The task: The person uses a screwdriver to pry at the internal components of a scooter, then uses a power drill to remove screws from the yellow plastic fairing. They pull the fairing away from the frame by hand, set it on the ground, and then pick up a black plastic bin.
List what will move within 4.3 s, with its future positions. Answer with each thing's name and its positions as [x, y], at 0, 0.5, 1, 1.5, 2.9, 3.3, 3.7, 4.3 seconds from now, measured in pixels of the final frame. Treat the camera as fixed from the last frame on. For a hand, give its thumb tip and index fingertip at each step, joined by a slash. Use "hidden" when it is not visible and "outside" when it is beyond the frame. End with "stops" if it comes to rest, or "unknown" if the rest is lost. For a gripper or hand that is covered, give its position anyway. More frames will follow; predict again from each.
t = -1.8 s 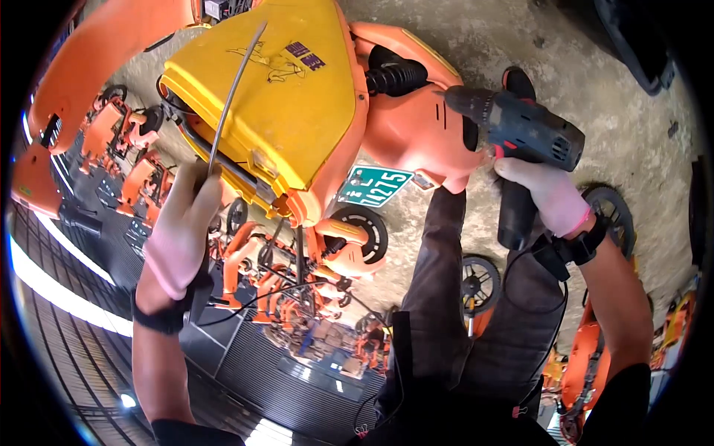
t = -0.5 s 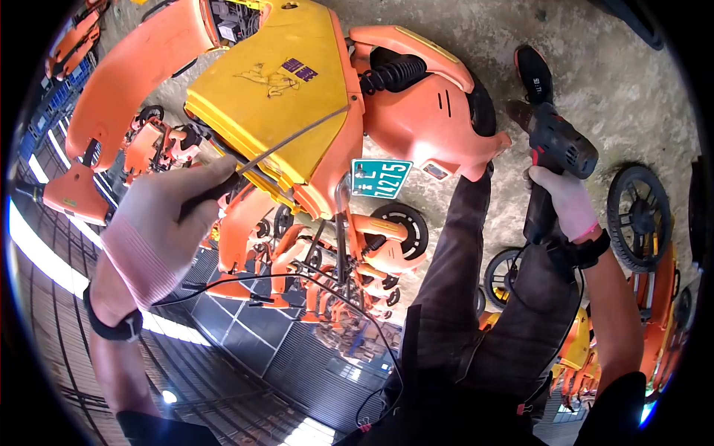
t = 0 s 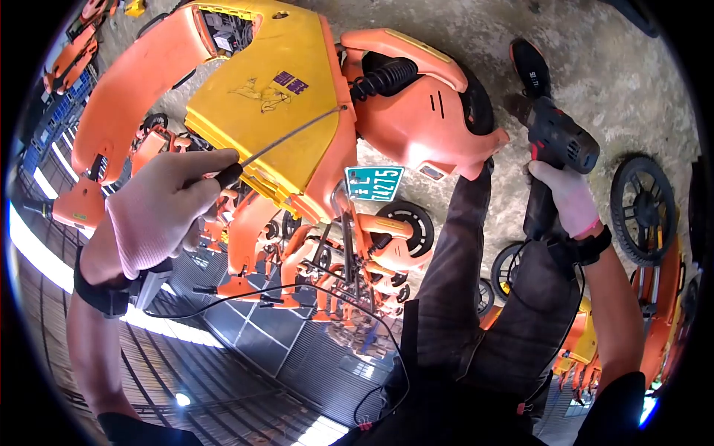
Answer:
long screwdriver with black handle: [268, 148] [260, 128] [258, 132] [258, 130] [260, 125] [267, 129] [249, 151] [264, 138]
blue cordless power drill: [554, 142] [559, 134] [471, 89] [444, 84] [429, 74] [422, 71] [412, 65] [417, 64]
left hand: [205, 181]/[229, 160] [193, 149]/[211, 138] [200, 150]/[212, 142] [200, 147]/[213, 138] [197, 139]/[210, 135] [213, 142]/[224, 138] [188, 182]/[199, 169] [213, 159]/[220, 143]
right hand: [536, 161]/[537, 151] [539, 152]/[538, 144] [466, 122]/[455, 115] [442, 118]/[431, 110] [422, 111]/[431, 128] [419, 105]/[428, 122] [419, 104]/[431, 116] [422, 101]/[432, 114]

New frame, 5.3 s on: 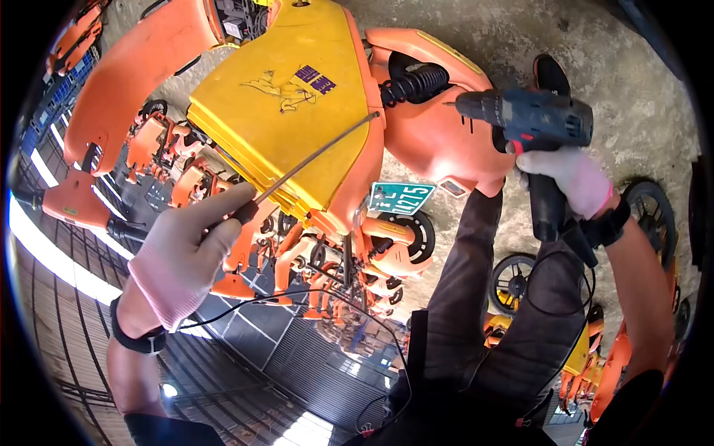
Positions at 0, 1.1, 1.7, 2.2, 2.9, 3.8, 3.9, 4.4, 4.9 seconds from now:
long screwdriver with black handle: [296, 169] [280, 163] [310, 217] [332, 216] [353, 215] [391, 258] [400, 270] [365, 301] hidden
blue cordless power drill: [533, 123] [598, 173] [571, 179] [582, 176] [586, 178] [582, 194] [576, 200] [370, 333] [323, 302]
left hand: [238, 219]/[244, 191] [250, 230]/[246, 229] [275, 289]/[282, 254] [302, 289]/[304, 258] [337, 290]/[332, 256] [373, 308]/[367, 297] [379, 317]/[374, 307] [381, 338]/[389, 320] [357, 339]/[354, 314]
right hand: [524, 154]/[520, 153] [571, 190]/[567, 171] [542, 205]/[536, 180] [555, 200]/[546, 184] [559, 201]/[550, 186] [555, 217]/[547, 201] [549, 226]/[541, 212] [366, 353]/[365, 333] [324, 312]/[330, 305]

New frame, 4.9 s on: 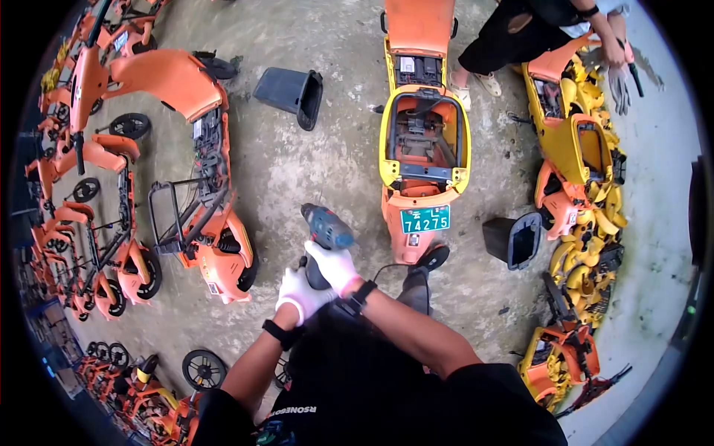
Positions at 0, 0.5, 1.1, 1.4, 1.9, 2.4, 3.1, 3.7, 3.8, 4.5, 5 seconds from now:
long screwdriver with black handle: hidden hidden hidden hidden hidden hidden hidden hidden hidden [282, 86] [309, 119]
blue cordless power drill: [327, 231] [260, 253] [226, 307] [228, 247] [224, 233] [216, 228] [240, 150] [325, 102] [331, 103] [339, 89] [314, 103]
orange tail panel with green license plate: [422, 209] [414, 209] [417, 213] [404, 233] [391, 244] [439, 222] [436, 204] stops
left hand: [339, 290]/[312, 270] [259, 280]/[252, 279] [229, 334]/[234, 331] [228, 273]/[228, 277] [217, 256]/[212, 261] [206, 246]/[204, 251] [231, 165]/[228, 170] [303, 114]/[292, 124] [287, 118]/[285, 123] [272, 101]/[271, 98] [306, 133]/[302, 126]
right hand: [308, 241]/[310, 241] [414, 205]/[418, 201] [420, 202]/[420, 204] [418, 231]/[419, 226] [399, 252]/[400, 242] [427, 239]/[436, 227] [338, 135]/[343, 145] [312, 104]/[310, 110] [320, 103]/[319, 108] [329, 90]/[331, 95] [325, 102]/[325, 103]

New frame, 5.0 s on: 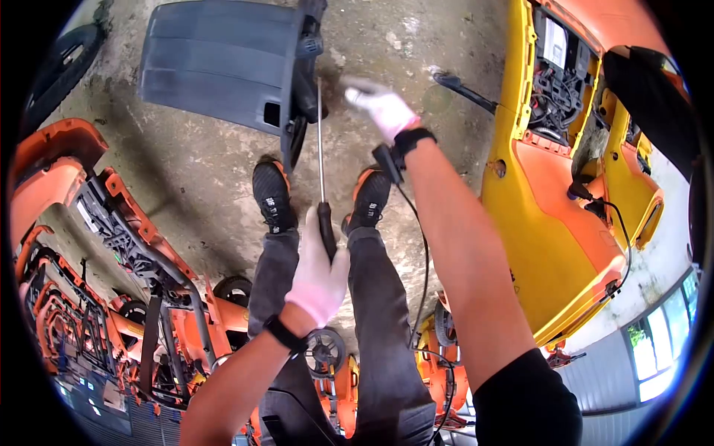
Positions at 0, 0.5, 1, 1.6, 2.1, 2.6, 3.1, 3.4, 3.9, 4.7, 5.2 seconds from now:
long screwdriver with black handle: [321, 173] [304, 143] hidden hidden hidden hidden hidden hidden hidden hidden hidden
yellow plastic fairing: [538, 240] [538, 240] [538, 240] [474, 299] [443, 253] [446, 262] [447, 272] [446, 269] [450, 259] [483, 258] [457, 270]
left hand: [335, 244]/[311, 203] [322, 150]/[300, 143] [415, 292]/[395, 268] [552, 346]/[545, 335] [547, 312]/[539, 284] [549, 315]/[541, 297] [548, 318]/[540, 306] [549, 317]/[540, 302] [557, 317]/[543, 297] [511, 353]/[502, 347] [511, 358]/[505, 341]
right hand: [347, 87]/[340, 78] [391, 232]/[387, 229] [451, 336]/[454, 330] [483, 316]/[485, 307] [487, 281]/[488, 268] [494, 282]/[494, 271] [499, 292]/[499, 280] [502, 279]/[500, 270] [505, 280]/[496, 271] [506, 286]/[506, 277] [517, 285]/[508, 272]

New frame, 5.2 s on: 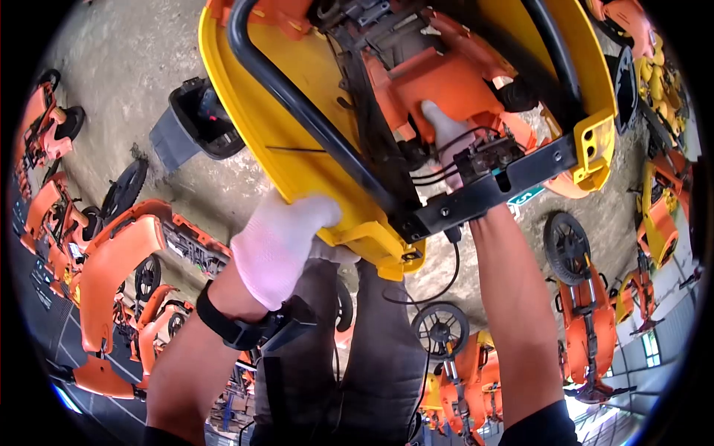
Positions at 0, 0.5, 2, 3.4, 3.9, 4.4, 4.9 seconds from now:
yellow plastic fairing: [292, 139] [307, 136] [239, 129] [265, 127] [230, 135] [231, 145] [237, 130]
left hand: [333, 203]/[348, 181] [348, 195]/[352, 174] [235, 183]/[256, 174] [260, 227]/[272, 206] [233, 223]/[243, 199] [232, 223]/[240, 195] [220, 229]/[230, 204]
right hand: [424, 101]/[429, 100] [468, 209]/[459, 214] [280, 272]/[309, 260] [280, 32]/[279, 31] [326, 83]/[321, 93] [309, 94]/[303, 100] [334, 81]/[335, 85]

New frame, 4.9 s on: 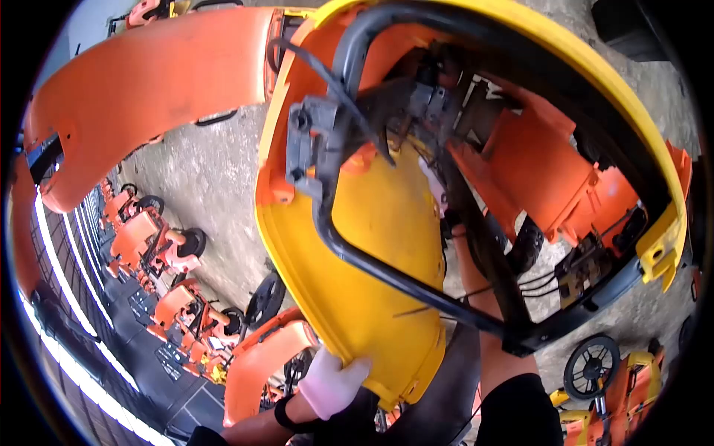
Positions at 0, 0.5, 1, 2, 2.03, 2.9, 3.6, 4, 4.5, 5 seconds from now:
yellow plastic fairing: [363, 268] [344, 281] [342, 286] [290, 332] [290, 331] [313, 309] [355, 295] [284, 309] [191, 322] [288, 393]
left hand: [367, 360]/[372, 338] [344, 367]/[350, 344] [352, 365]/[354, 340] [262, 351]/[271, 301] [265, 349]/[275, 301] [294, 331]/[297, 298] [365, 354]/[331, 321] [277, 358]/[272, 294] [163, 325]/[178, 268] [145, 336]/[158, 290]
right hand: [433, 183]/[436, 182] [413, 164]/[434, 157] [399, 161]/[398, 175] [544, 428]/[560, 401] [599, 422]/[618, 390] [661, 225]/[671, 116] unknown

